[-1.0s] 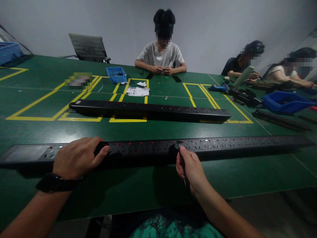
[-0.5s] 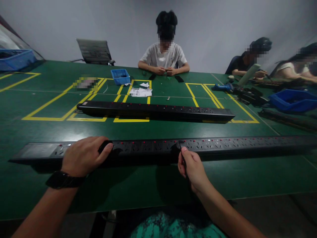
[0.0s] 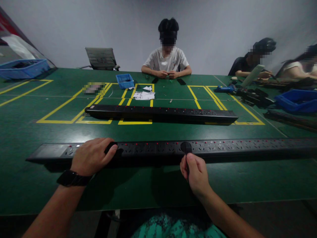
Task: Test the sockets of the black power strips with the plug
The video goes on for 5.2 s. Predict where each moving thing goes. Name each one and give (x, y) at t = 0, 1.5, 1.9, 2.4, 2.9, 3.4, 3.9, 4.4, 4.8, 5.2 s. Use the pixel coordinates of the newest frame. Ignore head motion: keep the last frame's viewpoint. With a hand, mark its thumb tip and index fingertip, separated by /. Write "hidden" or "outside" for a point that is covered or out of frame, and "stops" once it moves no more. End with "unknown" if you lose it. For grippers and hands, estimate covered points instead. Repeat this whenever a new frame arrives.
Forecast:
black plug with cord: (186, 148) (174, 146) (171, 146) (172, 147) (172, 147) (172, 148) (161, 153) (164, 147) (173, 151) (189, 157)
long black power strip: (177, 149) (179, 150) (179, 150) (179, 150) (185, 150) (188, 150) (184, 149) (191, 151) (196, 148) (199, 144)
left hand: (116, 145)/(113, 144) (116, 147)/(114, 142) (116, 147)/(113, 143) (116, 147)/(113, 143) (161, 161)/(161, 157) (178, 149)/(180, 160) (165, 154)/(168, 167) (169, 153)/(172, 164) (179, 158)/(181, 168) (188, 172)/(187, 179)
right hand: (188, 151)/(184, 168) (175, 144)/(174, 159) (172, 146)/(170, 160) (180, 147)/(180, 165) (202, 157)/(202, 138) (204, 155)/(204, 141) (206, 154)/(206, 141) (225, 155)/(223, 141) (228, 154)/(223, 139) (185, 164)/(179, 171)

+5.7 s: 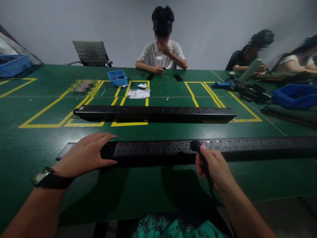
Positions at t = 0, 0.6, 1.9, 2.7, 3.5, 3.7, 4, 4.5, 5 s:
black plug with cord: (196, 146) (194, 150) (195, 156) (195, 154) (183, 156) stops
long black power strip: (193, 149) (192, 153) (195, 156) (195, 156) (196, 155) (196, 156) stops
left hand: (118, 157)/(116, 138) (118, 164)/(111, 150) (85, 142)/(85, 144) stops
right hand: (200, 143)/(198, 162) (197, 146)/(197, 164) (197, 153)/(194, 170) (199, 154)/(194, 173) (185, 154)/(182, 172) (185, 153)/(183, 172) (187, 151)/(184, 170) (185, 152)/(182, 171) (185, 154)/(182, 171)

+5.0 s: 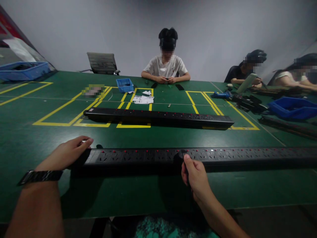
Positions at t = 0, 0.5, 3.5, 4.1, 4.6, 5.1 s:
black plug with cord: (182, 155) (209, 148) (163, 158) (163, 155) stops
long black power strip: (197, 158) (196, 155) (186, 156) stops
right hand: (185, 153)/(182, 170) (215, 152)/(204, 175) (163, 155)/(160, 173) (165, 150)/(160, 169) (163, 150)/(159, 168) (161, 151)/(158, 170)

